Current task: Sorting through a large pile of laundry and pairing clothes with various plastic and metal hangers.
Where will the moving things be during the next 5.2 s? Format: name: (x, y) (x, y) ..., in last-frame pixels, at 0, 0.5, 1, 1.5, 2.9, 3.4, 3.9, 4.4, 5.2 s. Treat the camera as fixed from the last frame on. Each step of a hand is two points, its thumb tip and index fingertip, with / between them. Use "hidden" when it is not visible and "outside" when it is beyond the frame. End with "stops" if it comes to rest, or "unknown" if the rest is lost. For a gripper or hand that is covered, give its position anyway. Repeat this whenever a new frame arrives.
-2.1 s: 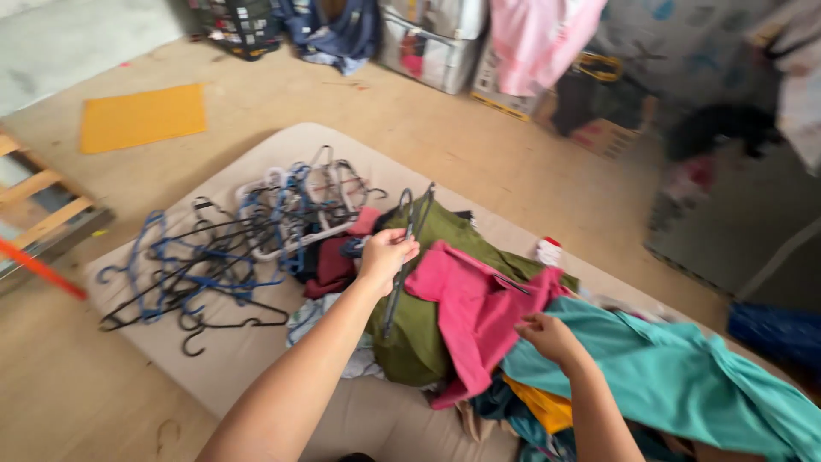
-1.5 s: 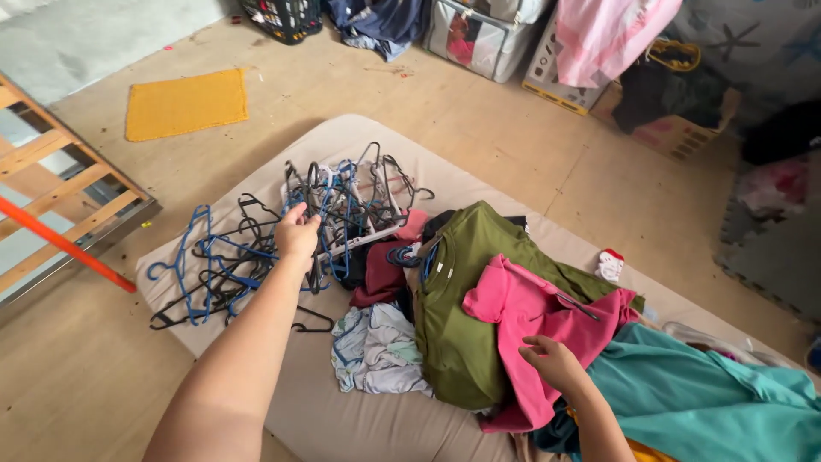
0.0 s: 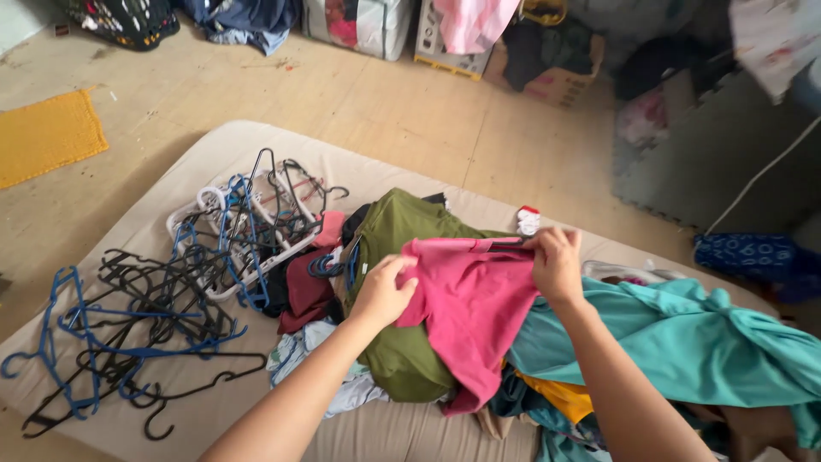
pink shirt: (468, 305) (535, 360) (536, 336) (573, 428) (487, 374) (485, 361) (559, 344) (789, 436) (675, 390)
black plastic hanger: (504, 245) (645, 240) (618, 236) (578, 198) hidden hidden hidden hidden hidden
left hand: (415, 281)/(413, 269) (595, 300)/(579, 286) (515, 264)/(511, 264) (560, 287)/(566, 255) (288, 323)/(274, 321) (427, 325)/(416, 314) (521, 378)/(510, 353) (664, 417)/(653, 370) (585, 342)/(540, 301)
right hand: (538, 249)/(529, 245) (736, 225)/(706, 226) (798, 262)/(780, 258) (769, 234)/(767, 234) (457, 326)/(459, 317) (519, 365)/(533, 357) (710, 321)/(709, 311) outside (667, 395)/(689, 359)

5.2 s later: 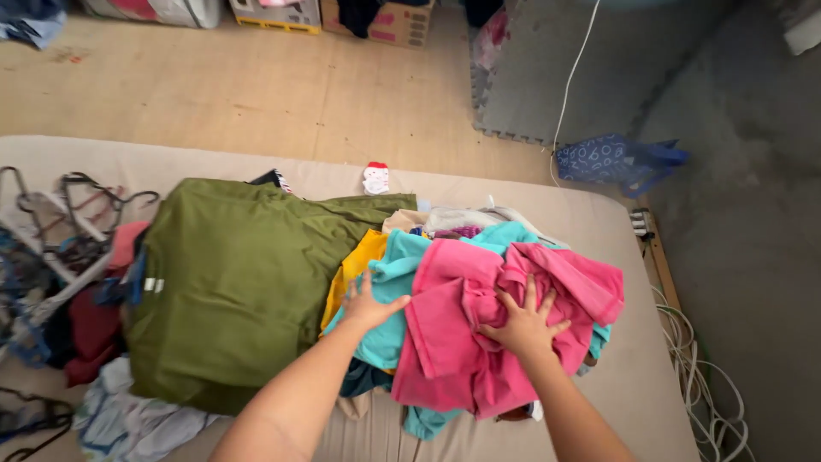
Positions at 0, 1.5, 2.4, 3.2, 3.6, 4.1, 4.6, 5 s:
olive green shirt: (237, 289) (237, 289) (237, 289) (237, 289) (237, 289) (243, 294) (253, 278) (217, 282)
left hand: (407, 299)/(364, 267) (271, 348)/(259, 312) (150, 337)/(124, 294) (160, 337)/(140, 309) (157, 332)/(133, 318) (196, 309)/(186, 305) (178, 319)/(153, 305) (153, 308)/(141, 287)
right hand: (479, 334)/(499, 290) (474, 344)/(484, 298) (423, 361)/(441, 315) (351, 346)/(366, 297) (227, 340)/(232, 283) (224, 312)/(229, 258) (246, 331)/(254, 296) (267, 334)/(272, 306)

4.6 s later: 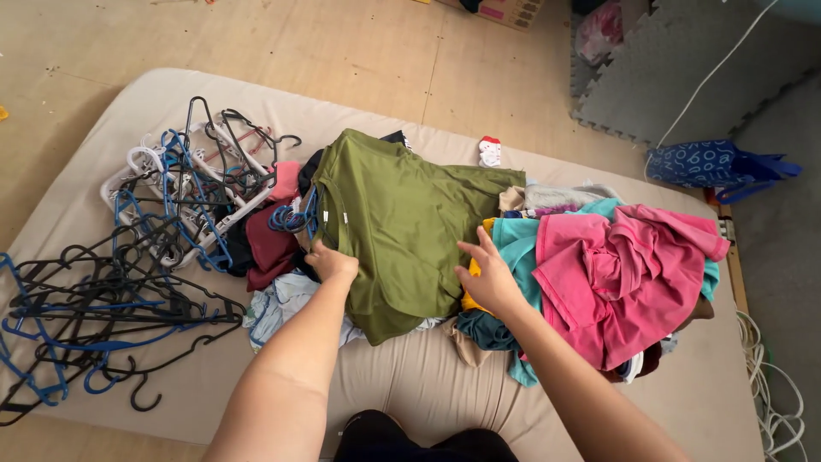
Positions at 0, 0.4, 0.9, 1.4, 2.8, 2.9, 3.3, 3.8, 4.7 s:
olive green shirt: (404, 231) (403, 229) (583, 212) (570, 297) (587, 300) (596, 302) (597, 306) (575, 305) (579, 277)
black plastic hanger: hidden (346, 185) (623, 183) (656, 242) outside outside outside (765, 225) (378, 221)
left hand: (343, 255)/(323, 241) (356, 242)/(349, 223) (523, 278)/(541, 250) (619, 232)/(628, 193) (652, 227)/(641, 217) (672, 240)/(657, 233) (642, 272)/(635, 268) (661, 286)/(660, 288) (402, 293)/(351, 273)
right hand: (457, 271)/(460, 245) (468, 277)/(468, 255) (569, 221)/(595, 185) (661, 265)/(643, 256) outside outside outside (788, 272)/(772, 262) (421, 252)/(413, 239)

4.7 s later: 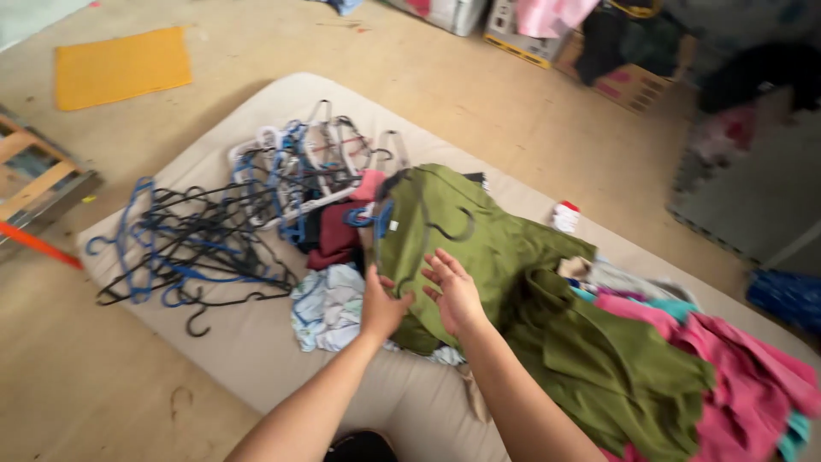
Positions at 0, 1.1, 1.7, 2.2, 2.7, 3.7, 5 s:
olive green shirt: (468, 244) (468, 244) (435, 234) (473, 257) (531, 311) (568, 347) (571, 348)
blue plastic hanger: (381, 218) (381, 218) (381, 218) (460, 223) (599, 291) (608, 306) (737, 349)
left hand: (413, 294)/(375, 262) (354, 218)/(345, 214) (377, 242)/(366, 233) (436, 264)/(437, 254) (545, 296)/(544, 291) (578, 202)/(573, 201) (705, 277)/(712, 270)
right hand: (439, 260)/(438, 249) (379, 209)/(376, 205) (428, 238)/(426, 235) (445, 241)/(449, 236) (582, 299)/(586, 297) (623, 334)/(623, 315) (791, 367)/(772, 355)

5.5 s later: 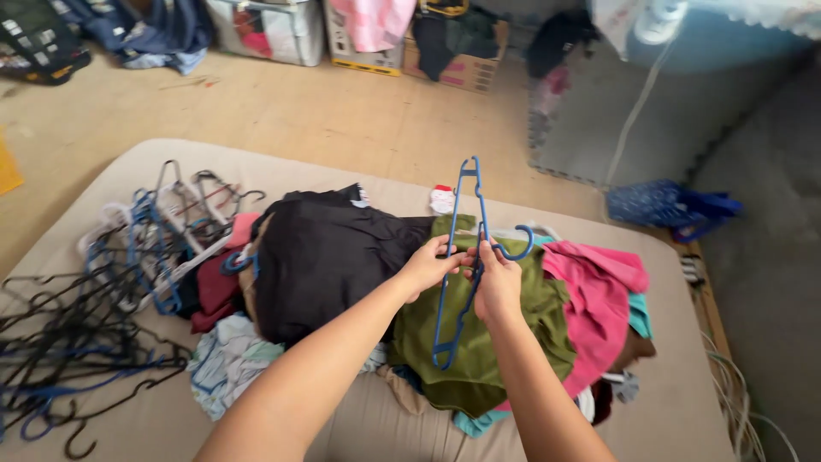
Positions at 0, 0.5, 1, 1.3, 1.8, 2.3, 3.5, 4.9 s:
blue plastic hanger: (464, 257) (353, 241) (245, 250) (179, 295) (73, 279) stops
black shirt: (333, 263) (333, 263) (333, 263) (333, 263) (333, 263) (327, 253) (444, 300) (426, 316)
blue plastic hanger: (244, 263) (244, 263) (244, 263) (244, 263) (244, 263) (244, 263) (478, 262) (477, 242)
left hand: (464, 255)/(450, 237) (356, 273)/(320, 241) (262, 281)/(208, 258) (187, 294)/(127, 294) (179, 272)/(169, 273) (265, 275)/(254, 271) (447, 241)/(441, 220) (440, 208)/(436, 206)
right hand: (486, 244)/(480, 236) (360, 228)/(356, 223) (250, 257)/(247, 252) (238, 267)/(239, 263) (269, 269)/(268, 266) (296, 271)/(296, 269) (475, 251)/(479, 240) (476, 287)/(483, 290)

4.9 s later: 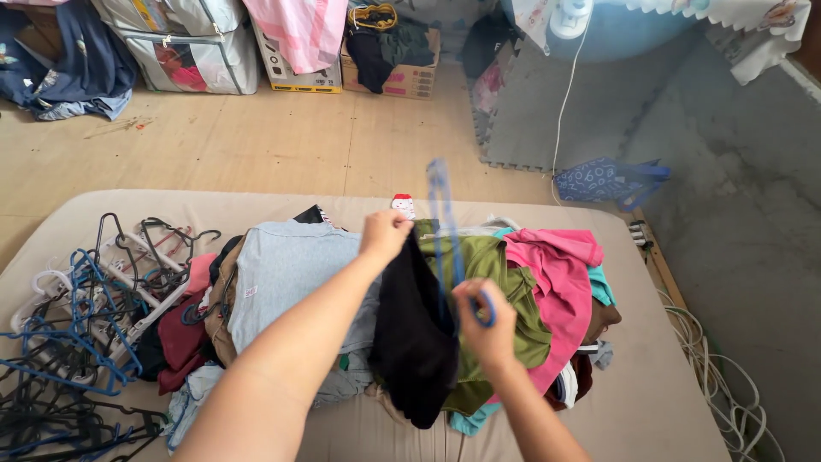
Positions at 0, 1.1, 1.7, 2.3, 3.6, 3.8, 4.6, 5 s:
black shirt: (413, 327) (413, 365) stops
blue plastic hanger: (449, 250) (384, 246) (109, 329) (4, 390) hidden hidden hidden hidden
light blue shirt: (295, 282) (295, 282) (295, 282) (286, 282) (354, 280) (367, 293) (384, 297) (388, 303)
black plastic hanger: hidden hidden hidden hidden (315, 220) (337, 222) (297, 236) (303, 252)
left hand: (409, 223)/(405, 221) (396, 291)/(362, 256) (138, 334)/(97, 347) (116, 365)/(111, 368) (332, 240)/(328, 233) (366, 229)/(368, 244) (312, 233)/(318, 232) (302, 235)/(306, 235)
right hand: (456, 294)/(462, 295) (393, 246)/(393, 243) (230, 313)/(228, 302) (219, 359)/(221, 336) (374, 300)/(367, 268) (390, 305)/(384, 276) (436, 308)/(437, 310) (446, 311)/(448, 314)

